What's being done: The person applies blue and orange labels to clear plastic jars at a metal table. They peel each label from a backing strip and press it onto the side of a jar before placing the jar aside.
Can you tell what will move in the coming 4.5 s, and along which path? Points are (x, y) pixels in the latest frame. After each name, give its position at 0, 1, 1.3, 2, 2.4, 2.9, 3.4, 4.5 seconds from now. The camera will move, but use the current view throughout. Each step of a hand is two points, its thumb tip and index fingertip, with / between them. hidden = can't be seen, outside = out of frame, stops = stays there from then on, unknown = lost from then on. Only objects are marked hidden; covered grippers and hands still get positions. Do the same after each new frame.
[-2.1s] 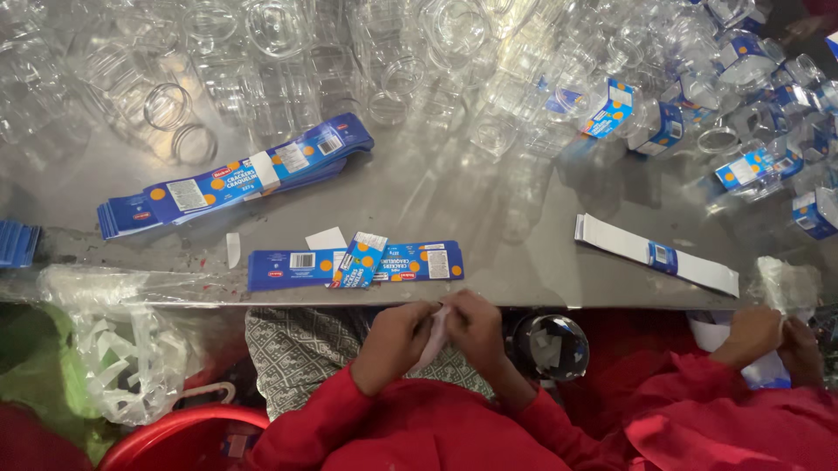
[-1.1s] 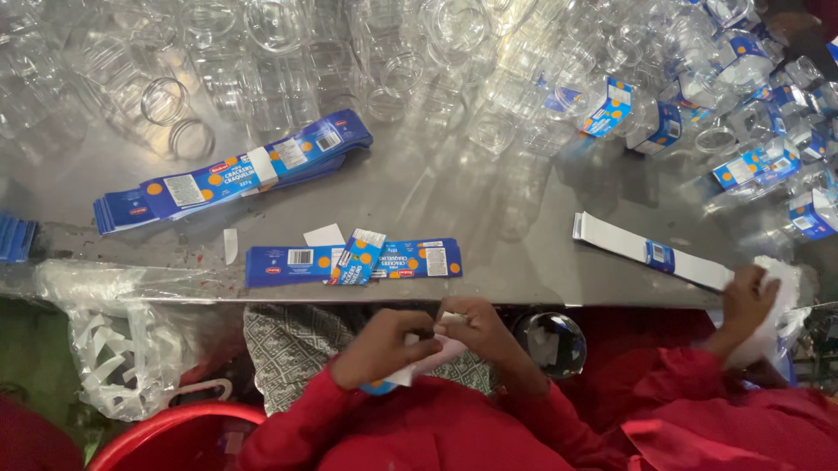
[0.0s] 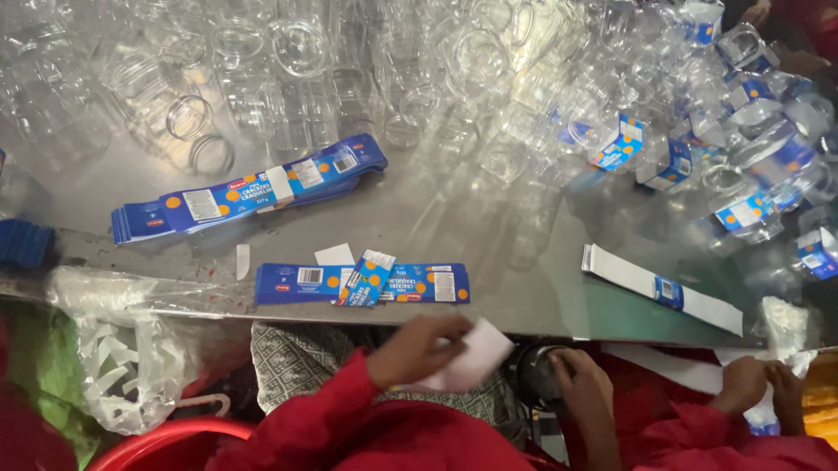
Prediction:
blue and orange label: (469, 358) (549, 372) (544, 366) (522, 364) (531, 339) (486, 390) (434, 388) (449, 345)
clear plastic jar: hidden hidden hidden (410, 114) (441, 262) (422, 373) (420, 376) (435, 351)
left hand: (466, 349)/(472, 330) (301, 117)/(279, 110) (329, 81)/(333, 82) (413, 157)/(419, 148) (429, 255)/(428, 244) (410, 365)/(425, 340) (395, 389)/(380, 381) (397, 317)/(406, 302)
right hand: (551, 361)/(552, 353) (535, 345)/(516, 342) (531, 346)/(513, 342) (517, 345)/(505, 343) (547, 341)/(546, 337) (501, 378)/(502, 382) (458, 365)/(463, 364) (461, 363)/(454, 333)

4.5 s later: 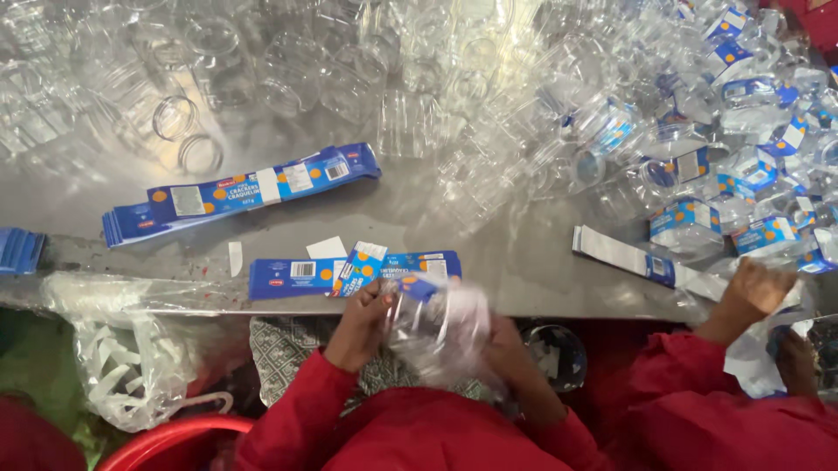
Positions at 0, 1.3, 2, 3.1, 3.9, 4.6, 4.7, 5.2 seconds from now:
blue and orange label: (445, 321) (429, 329) hidden hidden hidden hidden hidden hidden
blue and orange label: hidden hidden (439, 348) (430, 356) (433, 325) (448, 359) (447, 351) (446, 350)
left hand: (393, 296)/(402, 282) (411, 342)/(396, 300) (425, 362)/(436, 348) (431, 334)/(432, 316) (424, 310)/(418, 310) (454, 356)/(452, 349) (455, 347)/(450, 340) (449, 333)/(457, 313)
right hand: (458, 337)/(450, 310) (457, 294)/(471, 282) (457, 328)/(456, 313) (442, 327)/(442, 308) (465, 320)/(456, 309) (457, 342)/(457, 341) (470, 324)/(469, 319) (478, 311)/(470, 313)

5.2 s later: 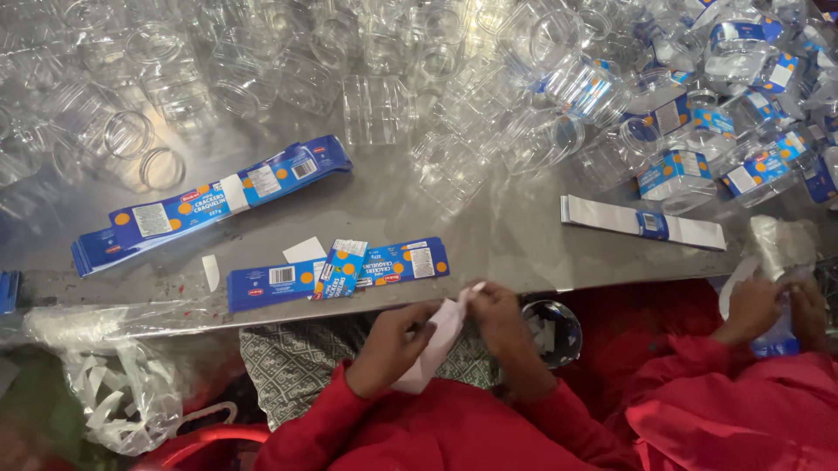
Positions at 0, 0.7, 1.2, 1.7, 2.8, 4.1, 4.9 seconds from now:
blue and orange label: (435, 344) (560, 382) (537, 350) (535, 350) (436, 359) (405, 292) (412, 340)
clear plastic jar: (448, 173) (448, 173) (455, 178) (534, 218) (411, 348) (387, 295) (396, 334)
left hand: (435, 327)/(441, 306) (528, 358)/(547, 342) (443, 176)/(423, 144) (525, 246)/(507, 204) (391, 361)/(382, 360) (376, 317)/(365, 306) (387, 341)/(381, 320)
right hand: (465, 301)/(457, 303) (517, 349)/(510, 339) (531, 336)/(525, 336) (537, 327)/(531, 323) (456, 337)/(466, 333) (435, 331)/(427, 307) (440, 295)/(450, 284)

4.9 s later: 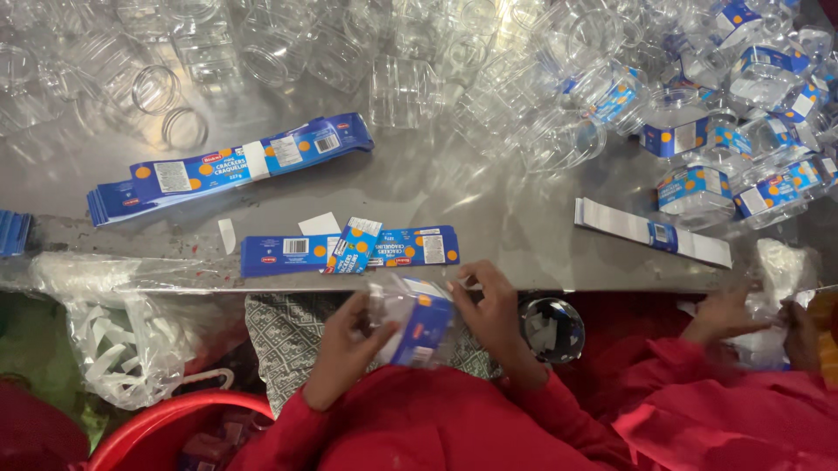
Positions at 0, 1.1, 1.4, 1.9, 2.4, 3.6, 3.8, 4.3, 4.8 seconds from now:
stack of blue and orange labels: (350, 250) (350, 250) (350, 250) (350, 250) (350, 250) (328, 265) (327, 267) (327, 265) (335, 258)
blue and orange label: hidden hidden hidden hidden hidden hidden hidden (319, 255) (410, 233)
left hand: (397, 326)/(392, 305) (410, 255)/(411, 250) (420, 274)/(418, 250) (410, 258)/(411, 246) (413, 259)/(413, 241) (414, 283)/(413, 259) (408, 292)/(410, 268) (402, 275)/(401, 273) (397, 228)/(401, 239)
right hand: (453, 285)/(464, 275) (452, 336)/(452, 316) (442, 333)/(441, 317) (445, 336)/(442, 320) (445, 338)/(443, 322) (437, 346)/(436, 329) (437, 345)/(435, 329) (435, 347)/(433, 331) (448, 325)/(447, 305)

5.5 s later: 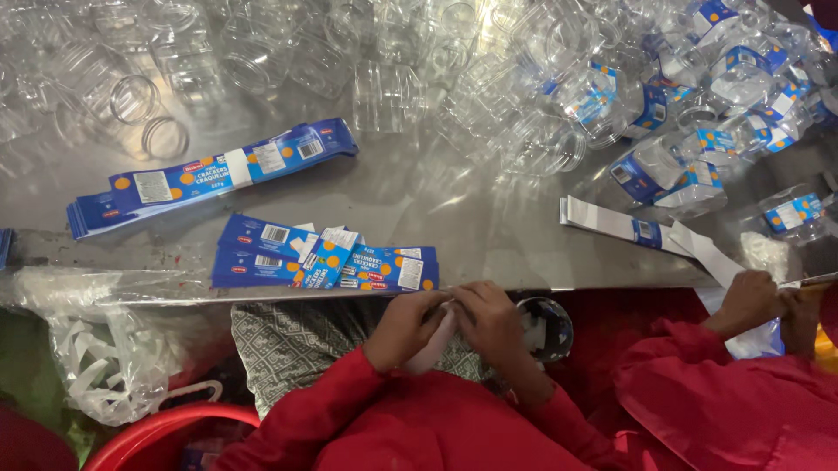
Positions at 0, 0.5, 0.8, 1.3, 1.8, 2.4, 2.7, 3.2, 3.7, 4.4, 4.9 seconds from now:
stack of blue and orange labels: (325, 262) (325, 262) (325, 262) (325, 262) (325, 262) (325, 262) (325, 262) (325, 262) (325, 262) (324, 261) (313, 247)
blue and orange label: (435, 340) (427, 334) (426, 324) (375, 289) (439, 340) (428, 336) (423, 344) (432, 338) (471, 351) (599, 296) (613, 299)
left hand: (448, 314)/(452, 298) (434, 308)/(441, 292) (424, 311)/(430, 296) (313, 253)/(313, 249) (443, 327)/(438, 322) (434, 315)/(433, 302) (436, 316)/(447, 304) (437, 318)/(448, 304) (473, 337)/(483, 320) (390, 276)/(391, 254) (506, 149)/(526, 135)
right hand: (454, 307)/(455, 290) (452, 303)/(449, 288) (487, 275)/(481, 280) (444, 345)/(439, 341) (454, 298)/(455, 291) (473, 298)/(472, 286) (464, 302)/(456, 302) (472, 291)/(466, 292) (526, 322)/(526, 310) (579, 300)/(575, 297) (598, 305)/(595, 303)

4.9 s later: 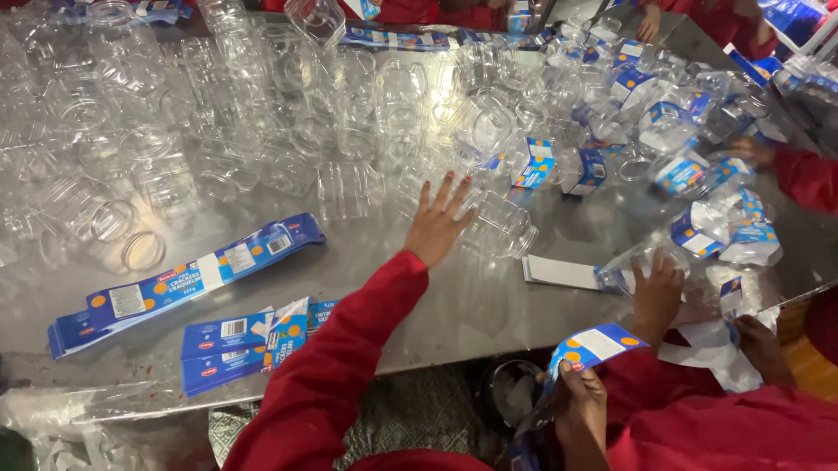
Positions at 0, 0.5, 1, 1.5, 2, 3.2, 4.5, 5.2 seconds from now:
blue and orange label: (579, 356) (539, 348) (528, 366) (511, 352) (426, 442) (395, 349) (373, 346) hidden
clear plastic jar: hidden (431, 272) (446, 292) (391, 405) (379, 407) (369, 347) (347, 345) hidden
clear plastic jar: (426, 187) (426, 223) (412, 251) stops
left hand: (458, 223)/(474, 209) (420, 274)/(424, 264) (459, 322)/(453, 285) (398, 376)/(372, 373) (364, 442)/(354, 435) (319, 349)/(320, 334) (357, 379)/(322, 378) (248, 470)/(231, 448)
right hand: (565, 363)/(562, 362) (530, 361)/(526, 353) (527, 355)/(525, 348) (524, 352)/(521, 346) (433, 427)/(452, 420) (414, 386)/(415, 385) (378, 411)/(366, 398) (436, 337)/(429, 334)

